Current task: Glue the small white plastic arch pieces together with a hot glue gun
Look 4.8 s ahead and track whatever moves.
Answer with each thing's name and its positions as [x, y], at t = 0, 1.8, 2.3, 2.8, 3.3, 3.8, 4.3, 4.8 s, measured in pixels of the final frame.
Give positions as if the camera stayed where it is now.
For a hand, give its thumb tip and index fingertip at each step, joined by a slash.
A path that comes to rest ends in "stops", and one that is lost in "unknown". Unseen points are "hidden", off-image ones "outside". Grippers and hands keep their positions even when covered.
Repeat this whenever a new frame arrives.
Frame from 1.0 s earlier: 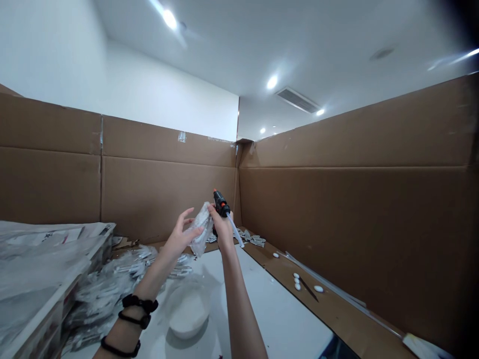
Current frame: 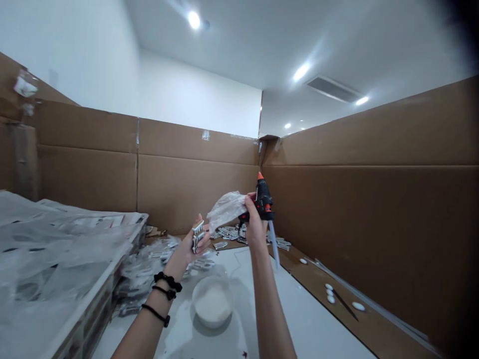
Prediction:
black and orange hot glue gun: [263, 197] [283, 200] [281, 198] [241, 206] [238, 202] [234, 198] [239, 200] [224, 210]
white plastic arch piece: [198, 236] hidden [204, 297] [207, 243] [199, 226] [190, 261] [170, 313] [192, 251]
left hand: [208, 220]/[208, 234] [285, 336]/[295, 319] [214, 291]/[215, 291] [217, 226]/[212, 230] [187, 200]/[192, 204] [206, 240]/[208, 246] [183, 315]/[184, 303] [212, 234]/[205, 243]
right hand: [249, 198]/[249, 196] [269, 196]/[269, 200] [267, 197]/[267, 200] [233, 210]/[231, 211] unknown

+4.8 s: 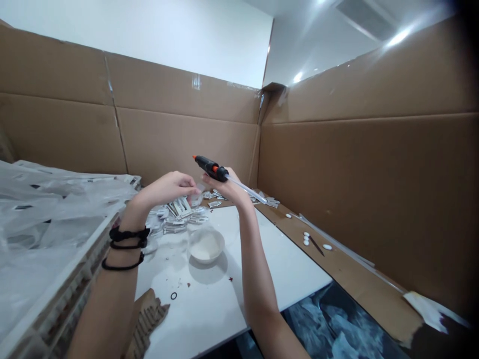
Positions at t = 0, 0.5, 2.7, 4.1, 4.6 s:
black and orange hot glue gun: [212, 169] [207, 170] [214, 156] [216, 165] [217, 166]
white plastic arch piece: [180, 208] [185, 208] [197, 170] [184, 164] [177, 166]
right hand: [203, 177]/[207, 182] [199, 179]/[204, 184] [201, 158]/[206, 164] [211, 163]/[212, 176] [212, 163]/[213, 177]

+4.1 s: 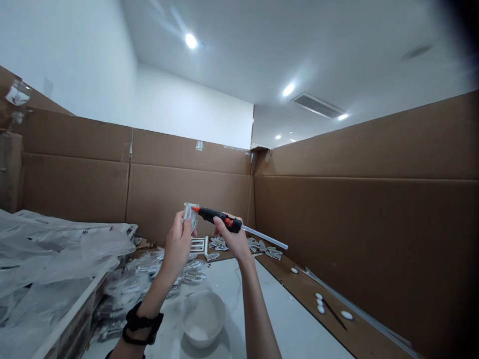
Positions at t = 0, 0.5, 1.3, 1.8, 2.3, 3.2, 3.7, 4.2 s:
left hand: [190, 217]/[193, 217] [188, 213]/[190, 220] [192, 216]/[194, 219] [191, 216]/[194, 219] [185, 219]/[182, 220] [194, 216]/[192, 223] stops
right hand: [215, 217]/[215, 229] [217, 217]/[217, 230] [214, 218]/[217, 229] [216, 218]/[221, 231] [218, 213]/[229, 228] [220, 219]/[222, 232] stops

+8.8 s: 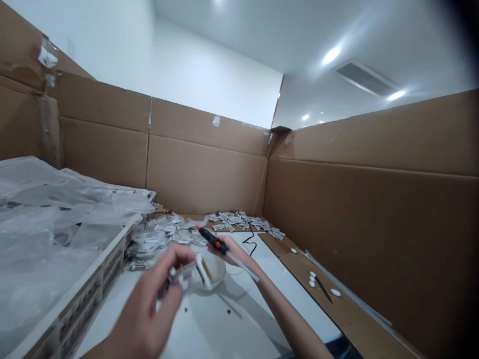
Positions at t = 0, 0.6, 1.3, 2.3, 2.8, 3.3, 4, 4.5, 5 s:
black and orange hot glue gun: [213, 240] [235, 186] [236, 185] [224, 189] [239, 185] [221, 195] [233, 189] [228, 193] [229, 193]
white plastic arch piece: [192, 275] [200, 185] hidden [194, 187] [203, 193] [207, 208] [202, 194] stops
small translucent plastic pane: hidden [221, 198] [220, 195] [207, 197] [218, 191] hidden hidden hidden hidden
left hand: [181, 273]/[196, 263] [212, 186]/[203, 183] unknown
right hand: [211, 250]/[213, 252] [224, 192]/[225, 196] [223, 190]/[223, 193] [212, 195]/[214, 199] [225, 187]/[227, 192] [219, 205]/[217, 205] [227, 187]/[227, 197] [224, 192]/[223, 200] [226, 191]/[225, 201]

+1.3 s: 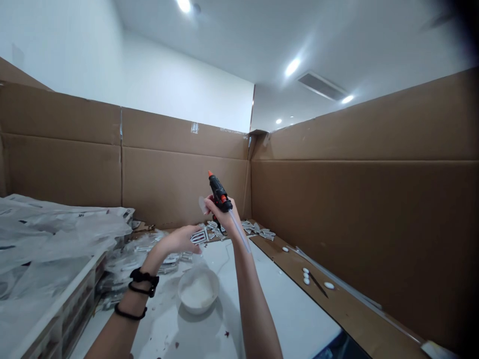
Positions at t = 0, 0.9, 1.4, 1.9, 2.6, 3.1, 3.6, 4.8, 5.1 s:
black and orange hot glue gun: [219, 192] [207, 199] [222, 192] [204, 205] [216, 197] [212, 202] stops
white plastic arch piece: hidden [174, 201] [184, 205] [191, 222] [184, 207] stops
small translucent plastic pane: [204, 205] [189, 209] [200, 202] hidden hidden hidden hidden hidden hidden
right hand: [206, 200]/[207, 203] [194, 206]/[197, 210] [207, 196]/[210, 202] [203, 217]/[201, 217] [209, 197]/[211, 206] [207, 201]/[207, 210] [209, 201]/[210, 211] [209, 201]/[214, 215] [209, 201]/[215, 214]

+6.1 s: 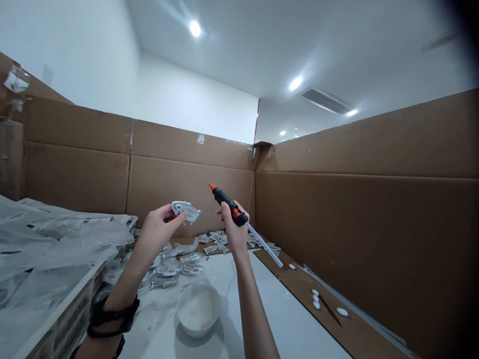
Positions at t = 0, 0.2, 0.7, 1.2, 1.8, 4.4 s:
black and orange hot glue gun: [228, 204] [222, 212] [212, 215] [213, 215] [220, 205] [212, 206]
right hand: [223, 204]/[220, 214] [216, 211]/[216, 222] [206, 216]/[216, 228] [207, 215]/[219, 228] [209, 211]/[211, 216] [202, 212]/[204, 216]

